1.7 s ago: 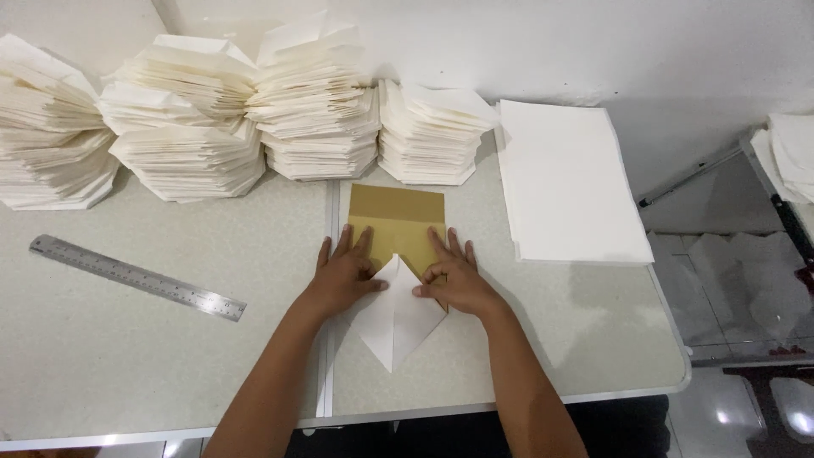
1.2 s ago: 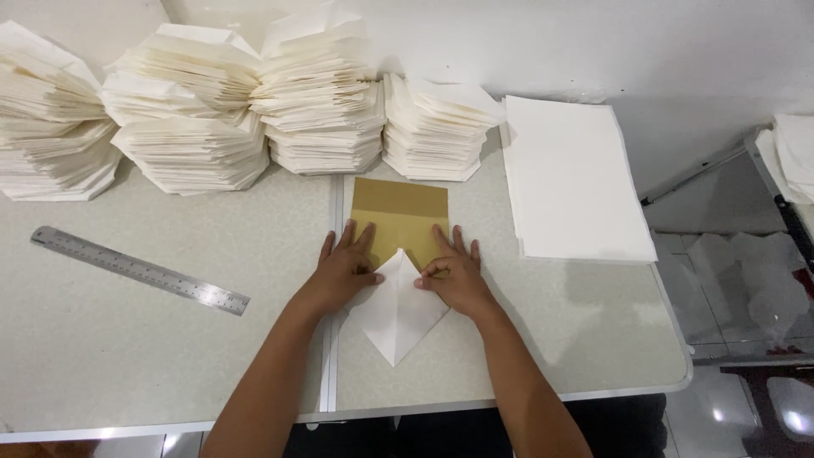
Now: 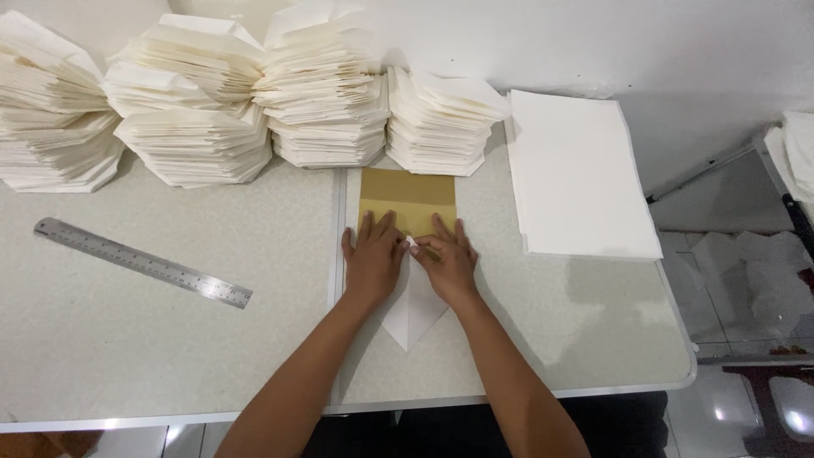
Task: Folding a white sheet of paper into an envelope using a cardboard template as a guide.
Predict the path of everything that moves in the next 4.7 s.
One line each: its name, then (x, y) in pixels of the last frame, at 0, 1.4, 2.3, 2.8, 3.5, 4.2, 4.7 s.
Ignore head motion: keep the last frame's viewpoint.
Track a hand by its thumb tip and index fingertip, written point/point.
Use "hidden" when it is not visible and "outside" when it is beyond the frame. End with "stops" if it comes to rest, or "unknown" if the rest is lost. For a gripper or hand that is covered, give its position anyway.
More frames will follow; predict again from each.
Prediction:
white folded paper envelope: (410, 302) (406, 311) (407, 314) (409, 321) stops
tan cardboard template: (408, 214) (401, 231) (400, 232) (396, 232) stops
left hand: (405, 243)/(403, 245) (383, 283)/(384, 279) (382, 295)/(391, 280) (399, 310)/(406, 303) (392, 330)/(413, 320) (401, 283)/(384, 238) (409, 313)/(382, 236)
right hand: (410, 245)/(410, 244) (421, 282)/(420, 278) (421, 291)/(421, 290) (417, 297)/(420, 293) (411, 281)/(428, 286) (408, 282)/(432, 285) (423, 288)/(445, 283)

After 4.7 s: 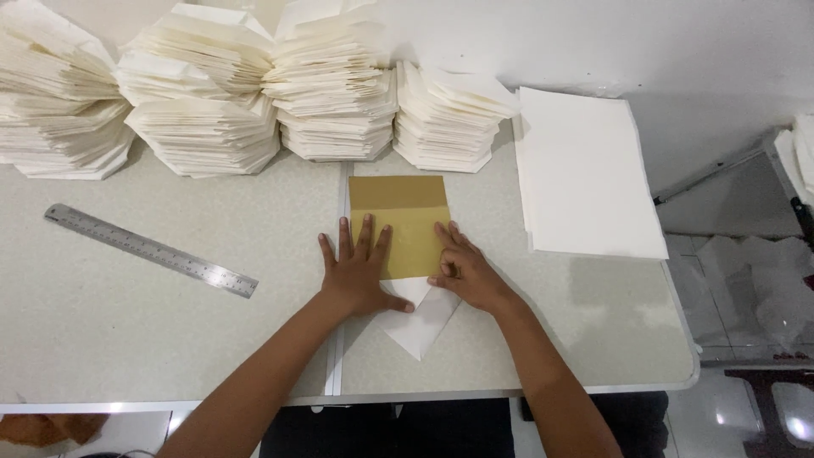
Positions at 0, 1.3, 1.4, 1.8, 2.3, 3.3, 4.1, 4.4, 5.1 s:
white folded paper envelope: (418, 316) (384, 290) (385, 299) (393, 299) (396, 289) (398, 288) stops
tan cardboard template: (402, 233) (398, 217) stops
left hand: (412, 307)/(388, 230) (393, 267)/(388, 263) (393, 266)/(387, 260) (390, 274)/(395, 242) (383, 303)/(398, 290) (391, 284)/(391, 285) (388, 282)/(386, 261) (389, 282)/(384, 267) (391, 284)/(384, 268)
right hand: (426, 283)/(448, 279) (394, 314)/(383, 269) (395, 312)/(382, 273) (403, 297)/(386, 278) (400, 308)/(387, 285) (399, 284)/(406, 291) (399, 280)/(405, 258) (400, 281)/(409, 269) (415, 309)/(417, 264)

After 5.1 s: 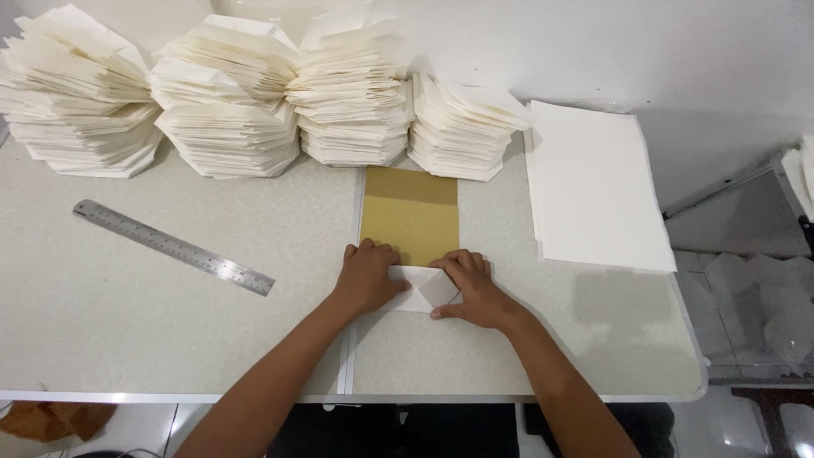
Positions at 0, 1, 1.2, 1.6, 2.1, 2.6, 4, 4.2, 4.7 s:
white folded paper envelope: (417, 290) (415, 300) (413, 307) (414, 309) (414, 306) (402, 298) (388, 222) (379, 205) (404, 272)
tan cardboard template: (411, 224) (409, 229) (409, 233) (409, 235) (425, 236) (428, 235) (472, 211) (486, 205) (476, 215)
left hand: (403, 287)/(397, 271) (399, 295)/(399, 287) (397, 313)/(398, 299) (398, 322)/(406, 311) (407, 304)/(416, 262) (408, 312)/(409, 245) (373, 224)/(377, 231) (326, 205)/(334, 210) (350, 217)/(356, 217)
right hand: (427, 312)/(430, 268) (421, 293)/(425, 291) (427, 307)/(426, 299) (430, 325)/(421, 314) (395, 356)/(429, 305) (398, 346)/(410, 302) (504, 207)/(528, 223) (523, 206)/(547, 222) (480, 225)/(507, 232)

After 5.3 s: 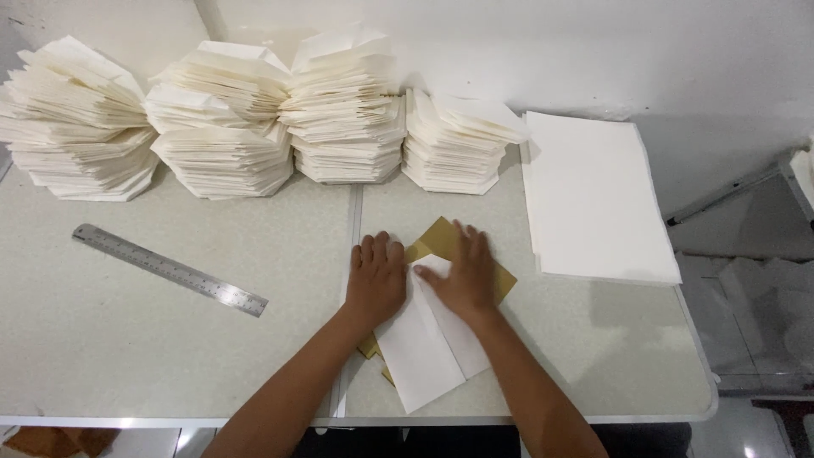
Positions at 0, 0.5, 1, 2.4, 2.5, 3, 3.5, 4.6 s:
white folded paper envelope: (426, 333) (430, 333) (435, 330) (422, 243) (424, 256) (432, 278) stops
tan cardboard template: (439, 248) (414, 361) stops
left hand: (398, 265)/(394, 255) (393, 264)/(388, 260) (373, 269)/(366, 265) (403, 292)/(415, 289) (404, 313)/(421, 305) (407, 340)/(422, 321) (404, 339)/(422, 325) (401, 337)/(418, 319)
right hand: (425, 266)/(459, 222) (438, 256)/(456, 223) (458, 260)/(466, 233) (485, 266)/(458, 259) (477, 293)/(453, 279) (410, 372)/(445, 301) (433, 261)/(462, 227) (426, 355)/(423, 311)

